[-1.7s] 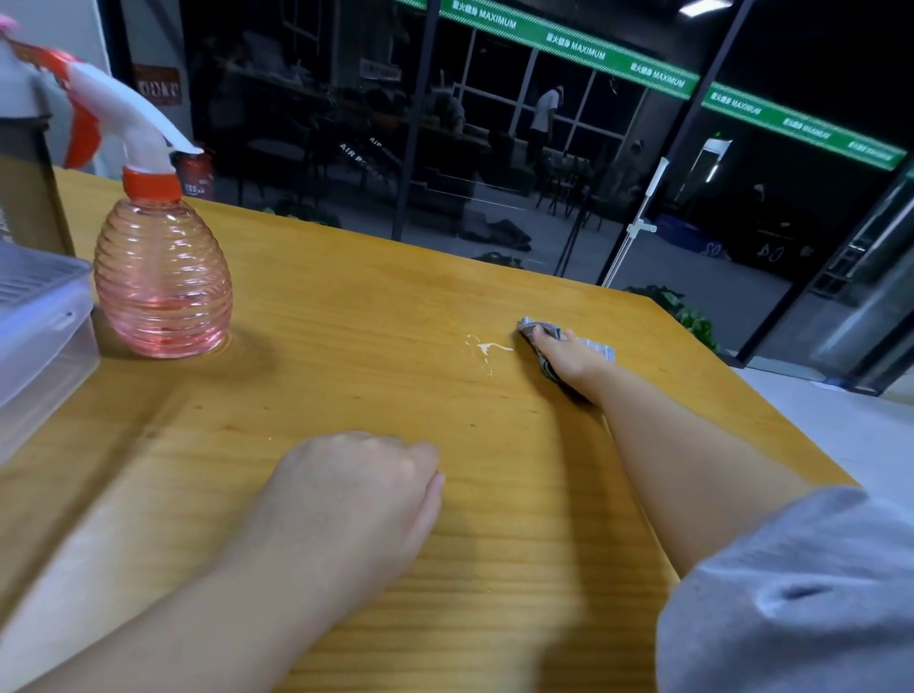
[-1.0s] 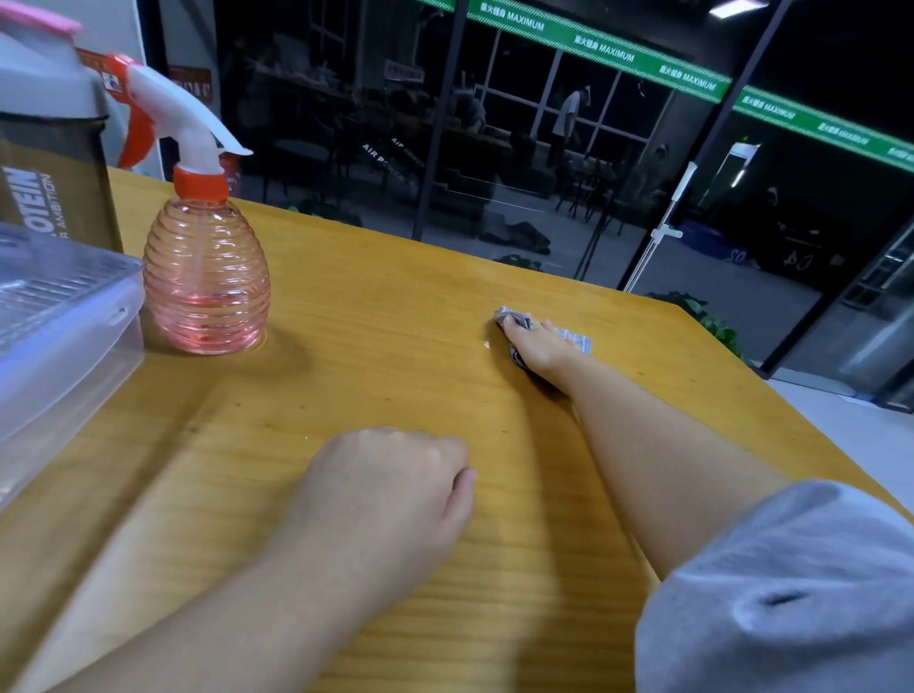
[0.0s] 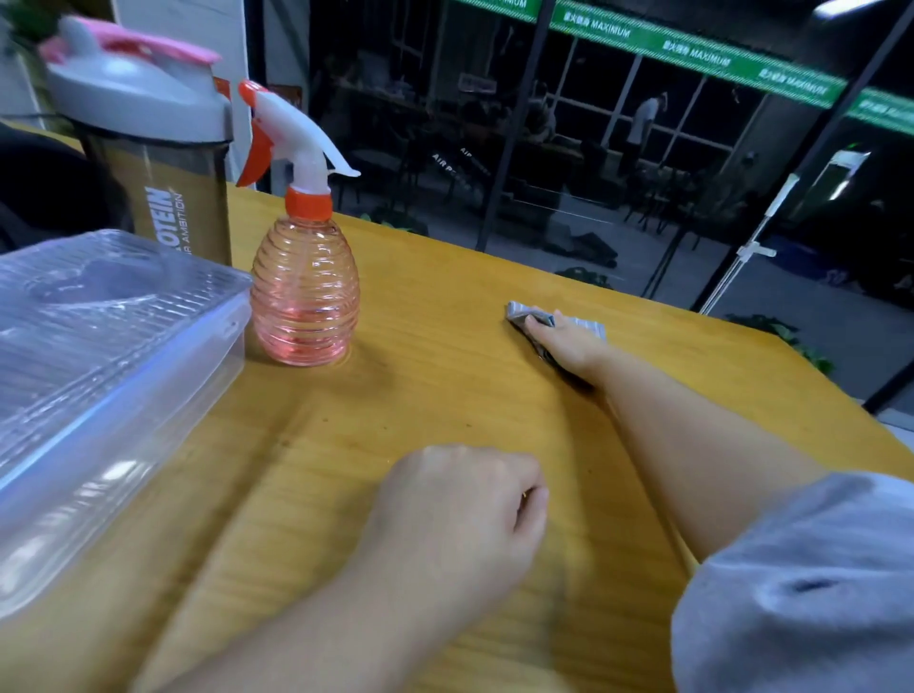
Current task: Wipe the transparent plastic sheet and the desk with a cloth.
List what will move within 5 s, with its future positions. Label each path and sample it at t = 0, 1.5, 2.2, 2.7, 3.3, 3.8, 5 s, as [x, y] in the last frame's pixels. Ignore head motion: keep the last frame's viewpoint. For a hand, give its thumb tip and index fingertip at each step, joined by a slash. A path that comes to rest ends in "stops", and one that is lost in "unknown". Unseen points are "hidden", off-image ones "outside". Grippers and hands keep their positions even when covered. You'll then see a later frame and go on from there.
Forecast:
gray striped cloth: [551, 337] [660, 441] [536, 408] [536, 424] [547, 474] [719, 451] [568, 330]
left hand: [555, 482]/[531, 492] [556, 498]/[541, 496] [567, 531]/[545, 541] [403, 377]/[427, 334] [367, 379]/[361, 341] [393, 451]/[407, 395] [422, 467]/[416, 406]
right hand: [525, 317]/[539, 310] [620, 432]/[601, 400] [497, 402]/[484, 374] [523, 387]/[495, 407] [537, 434]/[513, 466] [683, 428]/[694, 410] [538, 324]/[550, 310]

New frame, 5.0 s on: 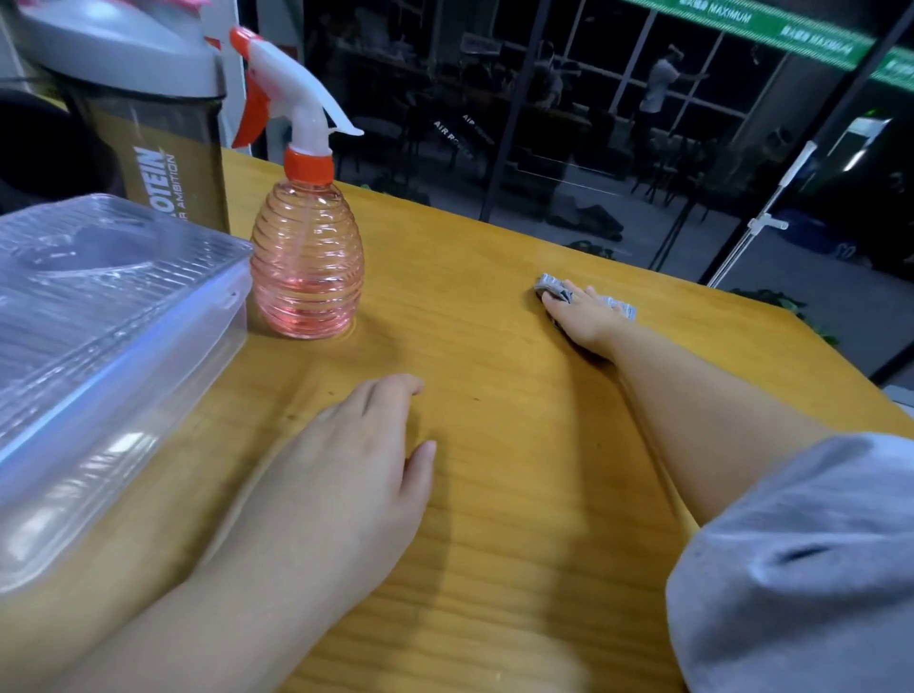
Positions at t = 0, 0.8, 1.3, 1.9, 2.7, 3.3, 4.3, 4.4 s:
gray striped cloth: [577, 303] [536, 398] [700, 345] [637, 387] [696, 484] [649, 383] [469, 453] [462, 488]
left hand: [432, 441]/[425, 379] [434, 429]/[431, 368] [443, 432]/[435, 370] [437, 427]/[443, 366] [463, 479]/[475, 410] [475, 463]/[482, 396] [380, 413]/[400, 337] [386, 404]/[406, 333]
right hand: [547, 297]/[558, 283] [523, 414]/[487, 385] [721, 283]/[711, 342] [597, 370]/[606, 346] [719, 412]/[672, 426] [621, 363]/[635, 366] [434, 499]/[418, 427] [428, 547]/[403, 466]

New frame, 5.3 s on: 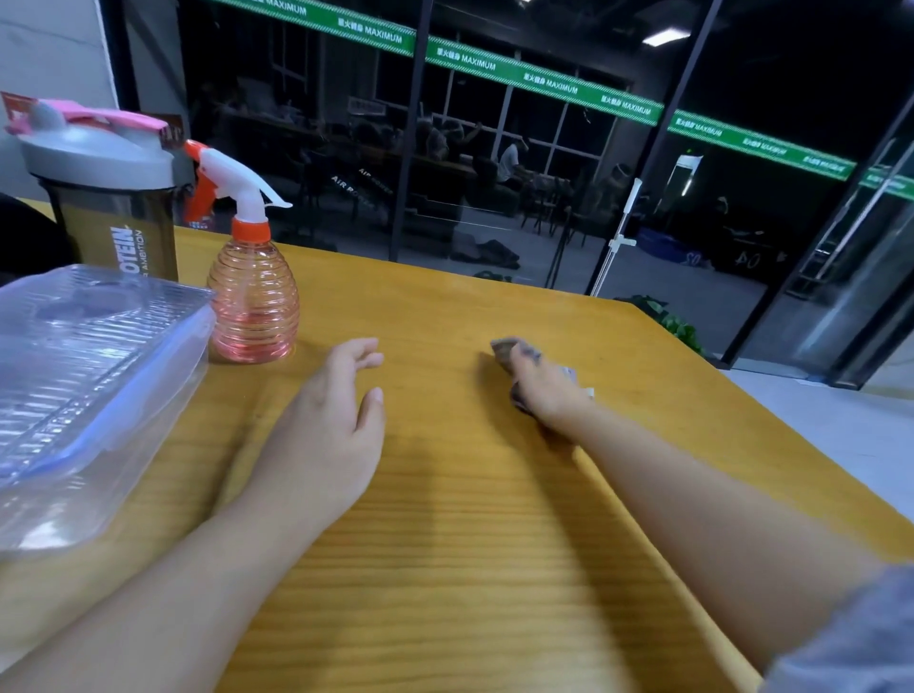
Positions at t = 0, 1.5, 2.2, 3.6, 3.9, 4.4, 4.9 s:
gray striped cloth: [531, 374] [523, 526] [502, 423] [437, 411] [452, 410] [533, 323] [492, 276]
left hand: [375, 384]/[378, 335] [496, 500]/[491, 446] [493, 411]/[470, 331] [420, 381]/[398, 390] [457, 429]/[454, 409] [421, 421]/[424, 360] [363, 425]/[356, 372]
right hand: [512, 347]/[510, 356] [541, 537]/[533, 472] [523, 381]/[510, 356] [461, 365]/[475, 416] [444, 350]/[413, 407] [533, 326]/[525, 331] [511, 302]/[510, 290]

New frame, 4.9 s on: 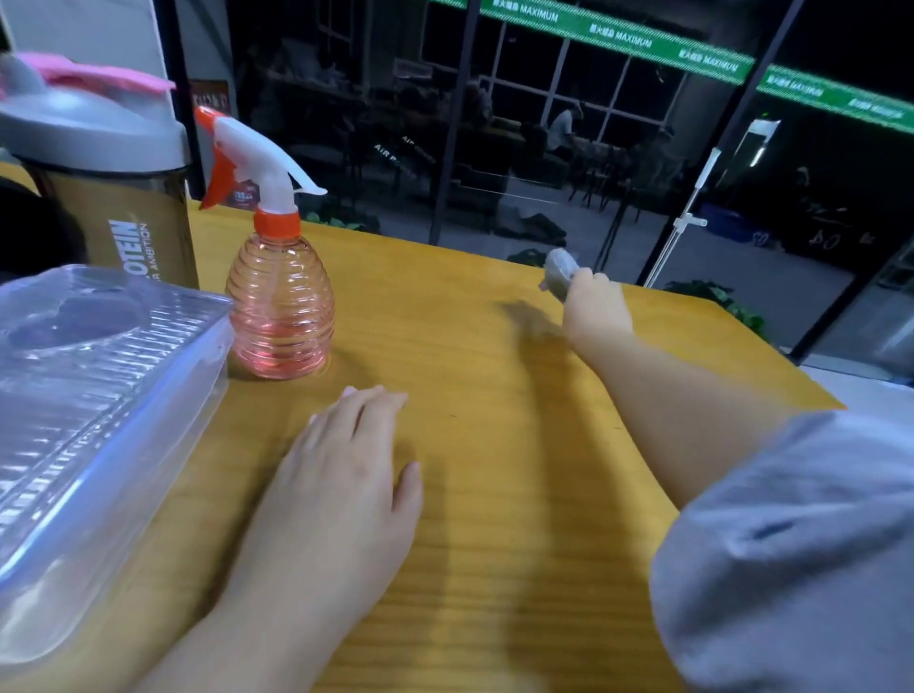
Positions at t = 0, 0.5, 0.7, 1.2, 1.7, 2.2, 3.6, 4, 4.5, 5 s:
gray striped cloth: [560, 273] [506, 321] [496, 374] [593, 303] [557, 336] [499, 452] [494, 467] [608, 531] [477, 407] outside
left hand: [407, 474]/[400, 404] [407, 465]/[399, 399] [411, 465]/[403, 396] [415, 454]/[408, 387] [427, 450]/[422, 383] [434, 453]/[427, 377] [437, 451]/[433, 376] [369, 425]/[371, 359] [289, 409]/[308, 356] [429, 449]/[443, 413]
right hand: [582, 305]/[581, 290] [525, 333]/[515, 311] [531, 383]/[500, 362] [622, 311]/[600, 320] [551, 341]/[560, 322] [511, 461]/[474, 426] [500, 484]/[463, 445] [577, 481]/[555, 493] [473, 412]/[482, 380] outside/[459, 666]

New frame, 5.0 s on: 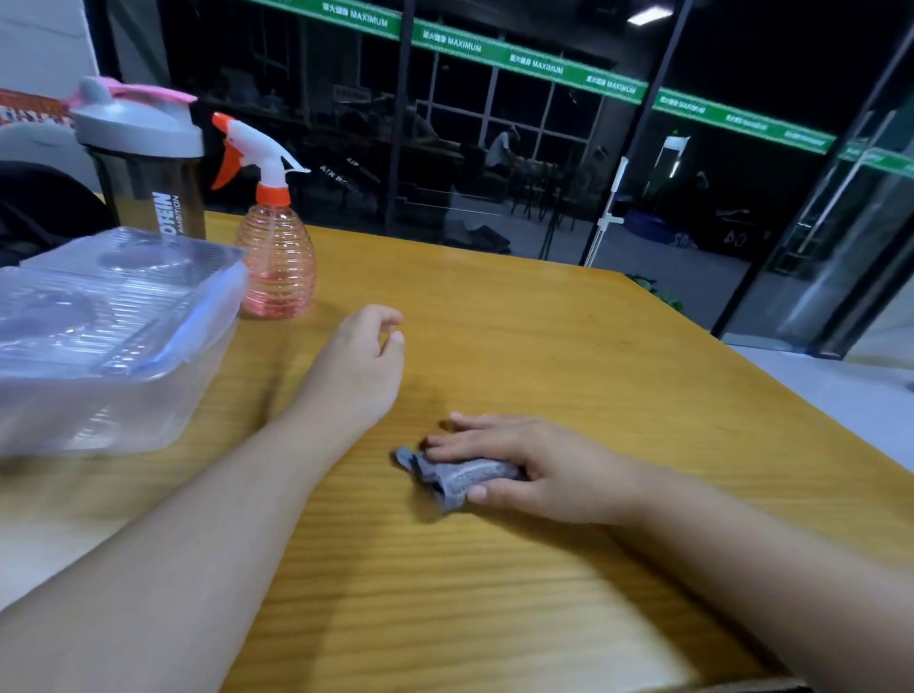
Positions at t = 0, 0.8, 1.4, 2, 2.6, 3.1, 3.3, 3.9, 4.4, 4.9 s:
gray striped cloth: [457, 476] [534, 377] [619, 469] [829, 399] [679, 424] [855, 448] [865, 452] [872, 508] outside outside
left hand: [394, 328]/[401, 311] [475, 370]/[478, 339] [507, 411]/[511, 366] [617, 415]/[623, 373] [619, 426]/[631, 398] [621, 439]/[634, 409] [622, 443]/[637, 413] [629, 447]/[648, 419] stops
right hand: [460, 486]/[423, 445] [530, 384]/[534, 357] [613, 482]/[587, 434] [822, 406]/[811, 398] [668, 427]/[651, 396] [851, 445]/[848, 435] [862, 463]/[872, 463] [835, 473]/[831, 453] [910, 511]/outside [835, 465]/[854, 439]

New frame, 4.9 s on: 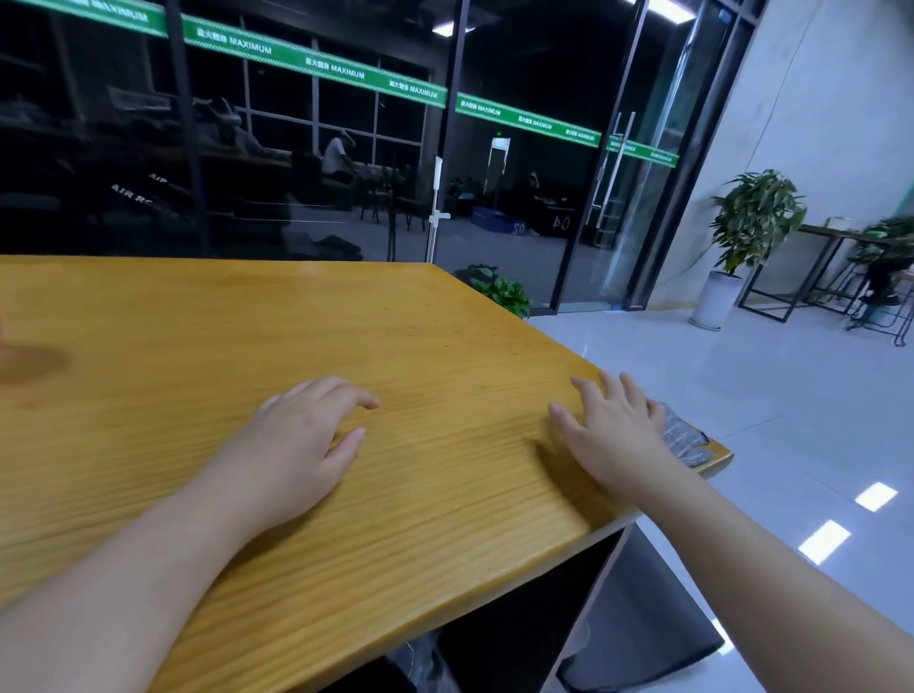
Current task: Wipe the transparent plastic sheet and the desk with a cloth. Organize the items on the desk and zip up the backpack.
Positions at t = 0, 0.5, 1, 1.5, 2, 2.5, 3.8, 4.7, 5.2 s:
pink spray bottle: outside outside outside outside outside outside [375, 290] [415, 309] [412, 310]
protein shaker bottle with gray and pink lid: outside outside outside outside outside outside [247, 232] [333, 242] [355, 245]
left hand: [369, 422]/[387, 394] [268, 355]/[286, 335] [13, 293]/[42, 264] outside outside outside [264, 248]/[264, 200] [358, 198]/[353, 184] [358, 184]/[363, 182]
right hand: [553, 397]/[572, 372] [333, 393]/[344, 355] [33, 352]/[65, 305] outside outside outside [370, 219]/[382, 222] [405, 237]/[412, 242] [396, 237]/[408, 243]

